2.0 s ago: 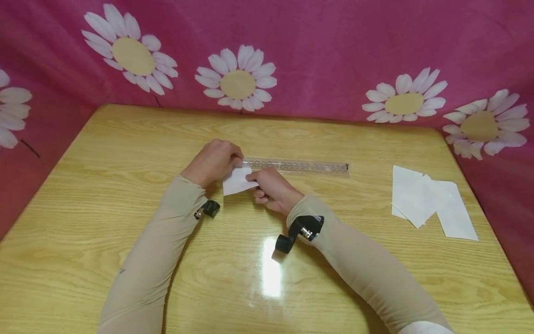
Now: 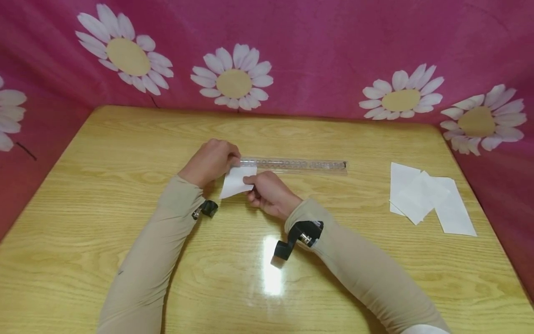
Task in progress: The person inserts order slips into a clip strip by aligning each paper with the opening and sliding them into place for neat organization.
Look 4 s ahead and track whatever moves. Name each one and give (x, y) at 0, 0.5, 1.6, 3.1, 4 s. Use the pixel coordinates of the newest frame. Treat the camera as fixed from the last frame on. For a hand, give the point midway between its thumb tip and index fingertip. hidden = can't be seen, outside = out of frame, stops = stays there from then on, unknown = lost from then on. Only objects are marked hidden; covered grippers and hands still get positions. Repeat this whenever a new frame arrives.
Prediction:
white paper order slip: (239, 181) (243, 180) (251, 179) stops
right hand: (247, 181) (251, 180) (258, 180) (254, 188) (259, 185)

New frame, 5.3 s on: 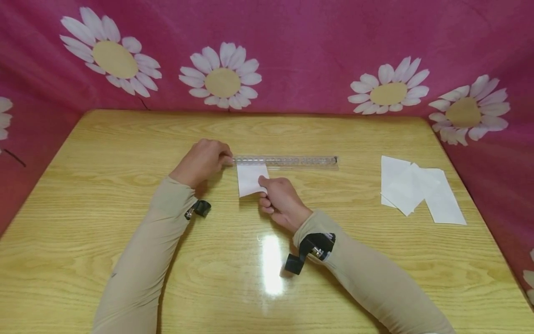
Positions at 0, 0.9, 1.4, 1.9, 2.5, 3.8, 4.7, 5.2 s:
white paper order slip: (252, 178) (259, 176) (261, 175) (263, 174) (263, 176) (278, 173) stops
right hand: (263, 180) (270, 177) (274, 175) (276, 174) (276, 177) (288, 176) stops

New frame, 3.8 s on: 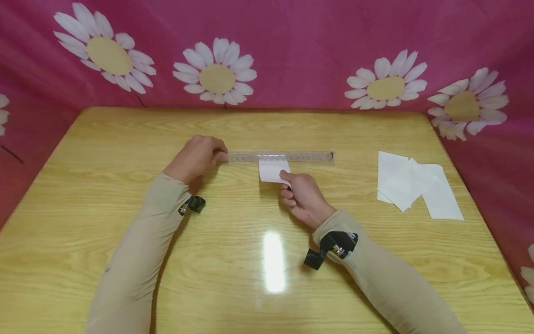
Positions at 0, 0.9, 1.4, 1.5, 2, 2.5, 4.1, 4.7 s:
white paper order slip: (274, 170) (274, 169) (274, 169) (275, 169) (277, 169) (281, 168) (299, 169) (306, 170)
right hand: (283, 172) (284, 172) (284, 172) (284, 172) (287, 172) (292, 172) (310, 172) (316, 173)

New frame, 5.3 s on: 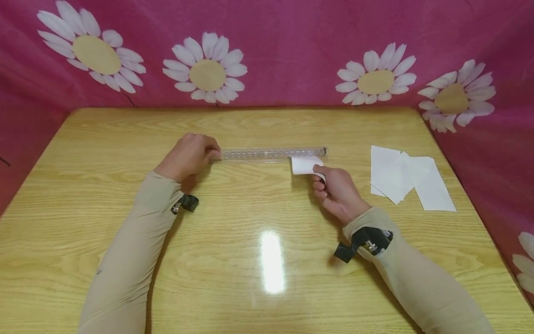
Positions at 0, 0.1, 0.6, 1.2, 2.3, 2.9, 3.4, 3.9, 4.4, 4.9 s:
white paper order slip: (306, 165) (307, 165) (314, 166) (317, 166) (315, 167) (313, 166) (314, 164) (313, 166) (314, 169) (315, 177)
right hand: (316, 168) (318, 167) (324, 168) (326, 169) (325, 173) (324, 172) (323, 170) (321, 169) (321, 169) (337, 160)

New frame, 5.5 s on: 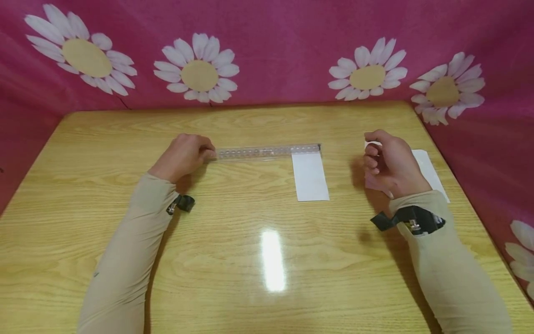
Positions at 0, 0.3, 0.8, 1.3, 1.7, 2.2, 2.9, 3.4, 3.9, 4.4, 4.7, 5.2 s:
white paper order slip: (371, 182) (371, 182) (371, 182) (371, 182) (371, 182) (371, 182) (371, 182) (380, 165) stops
right hand: (366, 137) (376, 134) (387, 133) (386, 140) (391, 149) (396, 167) (395, 183) (394, 185) (387, 185) stops

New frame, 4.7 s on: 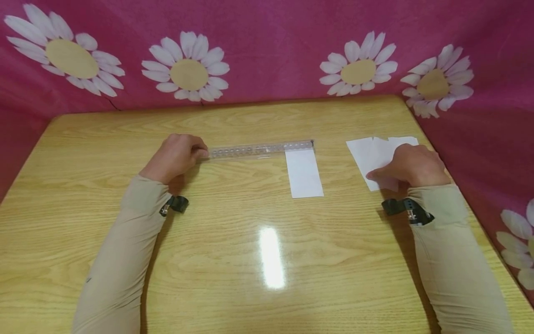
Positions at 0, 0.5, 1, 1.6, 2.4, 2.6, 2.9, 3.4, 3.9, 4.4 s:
white paper order slip: (384, 161) (385, 162) (385, 161) (382, 160) (383, 153) (382, 149) (380, 148) (373, 145) (373, 138) (366, 136)
right hand: (380, 180) (380, 180) (379, 180) (381, 171) (385, 164) (385, 164) (384, 164) (378, 160) (381, 154) (371, 148)

